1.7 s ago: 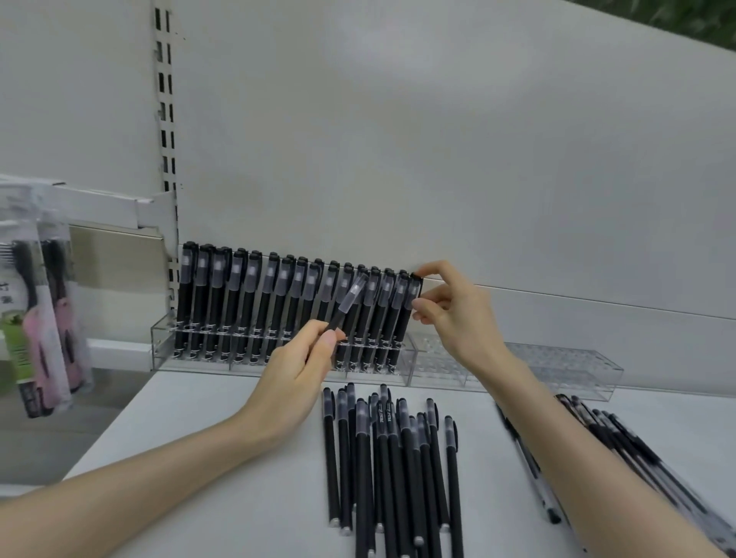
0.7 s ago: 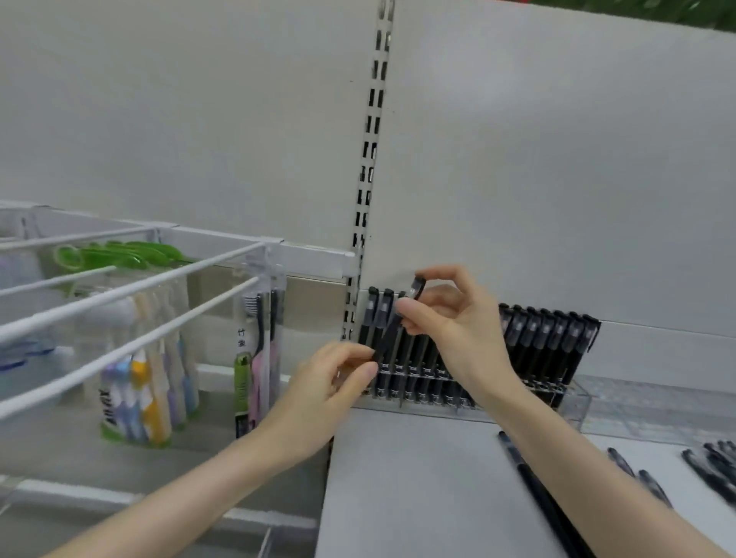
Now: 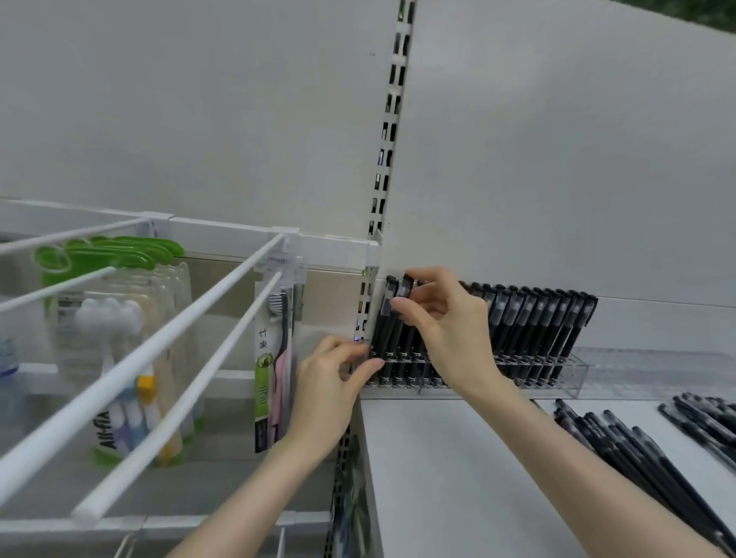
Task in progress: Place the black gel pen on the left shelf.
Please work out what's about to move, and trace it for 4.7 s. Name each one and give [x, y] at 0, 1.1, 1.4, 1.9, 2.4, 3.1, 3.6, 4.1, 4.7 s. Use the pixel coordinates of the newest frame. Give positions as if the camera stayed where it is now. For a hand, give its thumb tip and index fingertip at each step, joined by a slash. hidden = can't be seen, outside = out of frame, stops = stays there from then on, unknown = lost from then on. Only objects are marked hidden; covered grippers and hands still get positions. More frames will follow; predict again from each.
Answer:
black gel pen: hidden hidden hidden hidden [571, 422] [479, 325] [415, 316] [400, 335] [400, 335]
black gel pen: hidden hidden hidden hidden [566, 427] [402, 354] [369, 352] [383, 354] [442, 313]
bunch of black gel pens: [638, 472] [638, 472] [638, 472] [624, 490] [667, 501] [632, 469] stops
left hand: [381, 354]/[372, 340] [453, 392]/[443, 402] [602, 474]/[563, 457] [610, 467]/[565, 462] [610, 442]/[611, 461] [427, 366]/[433, 381] [378, 364]/[388, 397] [393, 368]/[397, 399] [391, 362]/[374, 340]
right hand: [394, 297]/[405, 276] [490, 338]/[482, 342] [605, 434]/[602, 438] [630, 457]/[592, 427] [670, 446]/[630, 414] [498, 294]/[510, 258] [416, 286]/[432, 259] [422, 304]/[424, 284] [461, 273]/[474, 247]

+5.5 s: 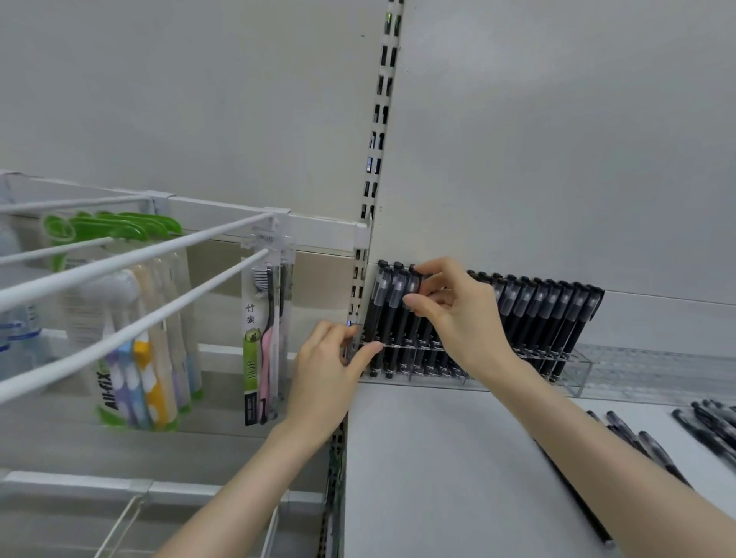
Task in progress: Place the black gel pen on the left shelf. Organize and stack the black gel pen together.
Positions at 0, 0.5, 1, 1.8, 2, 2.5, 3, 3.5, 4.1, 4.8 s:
black gel pen: hidden hidden hidden hidden [558, 459] [585, 408] [456, 310] [440, 294] [419, 322] [424, 325]
black gel pen: hidden hidden hidden hidden [496, 433] [496, 369] [376, 320] [377, 331] [380, 330] [458, 289]
black gel pen: hidden hidden hidden hidden [573, 458] [592, 417] [388, 333] [368, 340] [374, 342] [393, 335]
bunch of black gel pens: [627, 454] [627, 454] [627, 454] [624, 491] [616, 494] [625, 492] stops
left hand: [380, 336]/[360, 323] [373, 349]/[359, 347] [532, 435]/[510, 439] [616, 474]/[584, 487] [595, 463]/[573, 485] [605, 433]/[598, 440] [400, 341]/[397, 364] [379, 346]/[377, 380] [383, 347]/[379, 379] [399, 333]/[408, 363]
right hand: [406, 294]/[414, 272] [425, 295]/[426, 278] [565, 406]/[563, 411] [602, 438]/[575, 417] [607, 439]/[577, 416] [614, 384]/[610, 372] [473, 282]/[491, 242] [453, 268]/[472, 233] [431, 294]/[429, 263] [486, 262]/[503, 232]

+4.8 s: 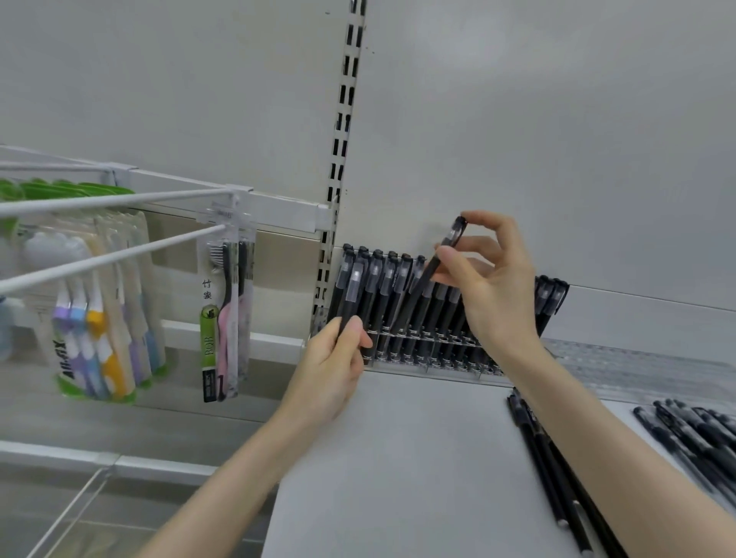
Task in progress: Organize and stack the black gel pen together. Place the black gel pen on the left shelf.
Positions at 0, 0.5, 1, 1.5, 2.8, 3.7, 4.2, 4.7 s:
black gel pen: [425, 277] [400, 299] hidden hidden [386, 310] [386, 310] hidden hidden
black gel pen: [347, 316] [353, 319] [378, 328] [391, 328] [410, 303] [419, 317] hidden hidden
left hand: [355, 315]/[362, 345] [362, 318]/[362, 353] [379, 333]/[378, 362] [393, 337]/[409, 360] [352, 324]/[327, 303] [393, 352]/[377, 360] [606, 472]/[539, 434] [556, 471]/[538, 482]
right hand: [443, 247]/[461, 217] [408, 269]/[416, 241] [402, 286]/[403, 277] [402, 301]/[405, 271] [422, 275]/[427, 254] [477, 319]/[470, 320] [579, 445]/[563, 430] [579, 447]/[554, 426]

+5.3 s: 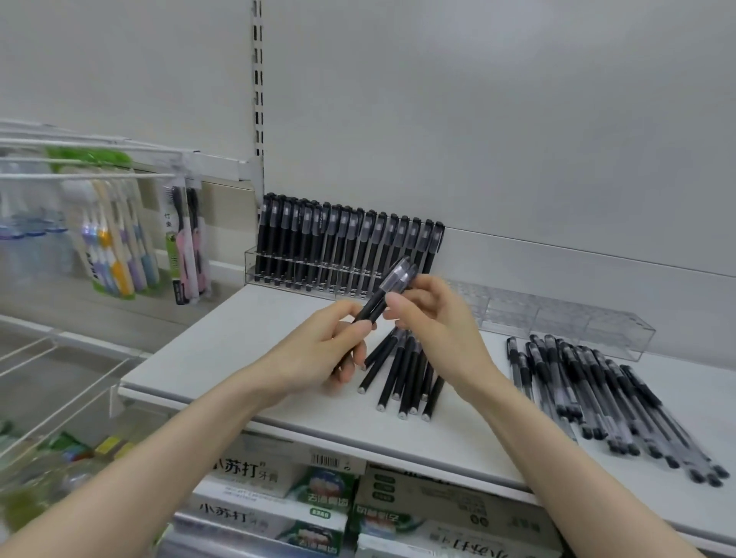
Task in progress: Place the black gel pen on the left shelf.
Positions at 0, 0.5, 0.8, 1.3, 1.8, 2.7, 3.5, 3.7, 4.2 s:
black gel pen: [377, 307] [324, 223] [312, 211] [305, 234] [298, 232] [284, 228] stops
black gel pen: [369, 306] [301, 241] [291, 235] [287, 236] [306, 248] [331, 235] [327, 241] [327, 245] [328, 247]
left hand: [372, 320]/[376, 329] [294, 247]/[302, 260] [282, 241]/[295, 250] [275, 243]/[287, 248] [297, 266]/[302, 252] [296, 276]/[315, 258] [299, 284]/[308, 271] [299, 283]/[308, 271] [294, 280]/[300, 285]
right hand: [387, 294]/[393, 281] [351, 208]/[363, 181] [343, 199]/[349, 174] [329, 225]/[331, 205] [321, 225]/[325, 208] [343, 217]/[341, 196] [343, 220]/[340, 202] [343, 223]/[340, 206] [339, 225]/[343, 212]

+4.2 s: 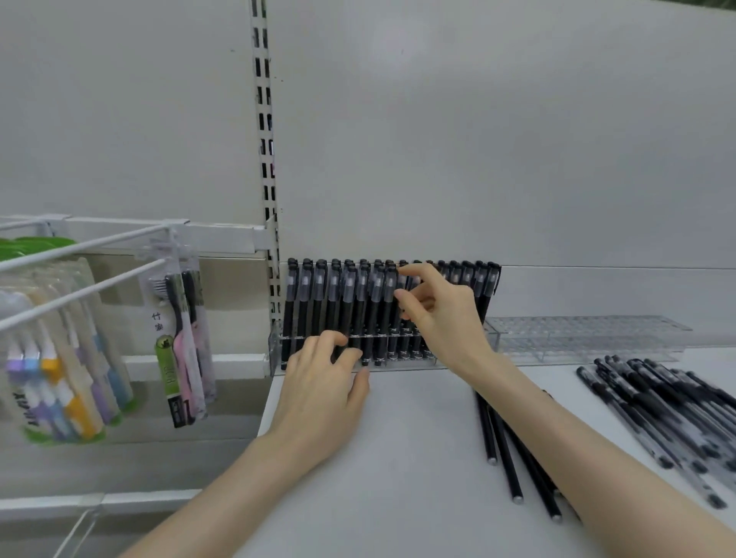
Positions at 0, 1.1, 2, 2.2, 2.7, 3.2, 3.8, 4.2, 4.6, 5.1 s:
black gel pen: hidden [542, 425] [468, 315] [448, 286] [414, 285] [401, 309] [407, 314] stops
black gel pen: hidden [495, 417] [425, 325] [370, 307] [371, 305] [371, 313] [400, 327] [433, 296] [428, 297] [416, 309]
bunch of black gel pens: [521, 451] [512, 445] [535, 445] stops
left hand: [360, 366]/[355, 366] [514, 424]/[508, 448] [434, 338]/[436, 356] [378, 314]/[374, 336] [374, 316]/[366, 342] [372, 323]/[370, 344] [397, 347]/[402, 351] [394, 355]/[389, 338] [390, 363]/[380, 340] [391, 364]/[379, 342]
right hand: [398, 287]/[396, 271] [522, 415]/[504, 398] [452, 286]/[466, 257] [444, 263]/[463, 228] [417, 267]/[432, 235] [411, 284]/[402, 263] [410, 299]/[418, 275] [444, 269]/[451, 241] [437, 272]/[440, 245] [427, 282]/[419, 258]

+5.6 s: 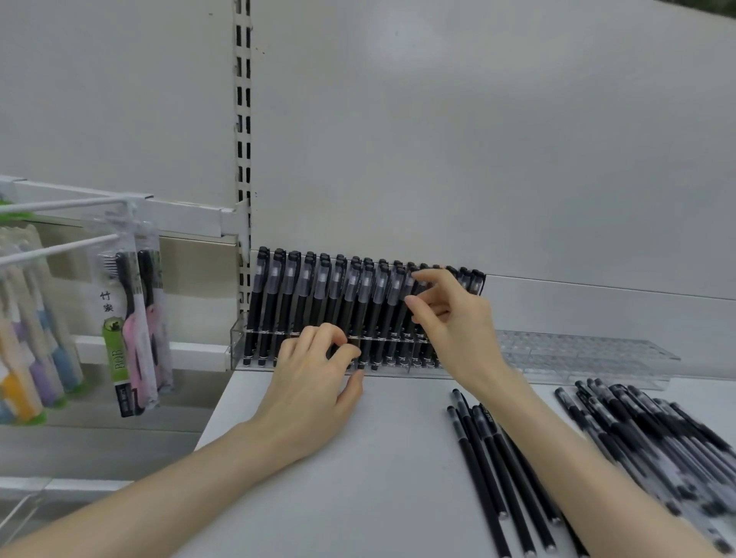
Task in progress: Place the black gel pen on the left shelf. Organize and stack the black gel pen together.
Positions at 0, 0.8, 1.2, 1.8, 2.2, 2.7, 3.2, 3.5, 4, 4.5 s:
black gel pen: hidden hidden [526, 477] [533, 382] [456, 297] [420, 291] [412, 309] [412, 312] [408, 314] [404, 317]
black gel pen: hidden hidden [467, 483] [445, 436] [372, 333] [361, 314] [363, 319] [364, 323] [384, 324] [420, 312]
left hand: [358, 370]/[352, 364] [533, 467]/[474, 429] [502, 476]/[474, 477] [478, 421]/[467, 412] [380, 324]/[384, 342] [361, 321]/[368, 333] [362, 325]/[370, 339] [363, 327]/[370, 342] [374, 337]/[388, 342] [391, 356]/[388, 348]
right hand: [409, 296]/[408, 277] [498, 428]/[476, 412] [497, 438]/[473, 414] [484, 346]/[480, 342] [435, 274]/[469, 228] [419, 268]/[446, 234] [418, 287]/[417, 260] [418, 287]/[416, 261] [412, 294]/[413, 281] [434, 287]/[445, 254]

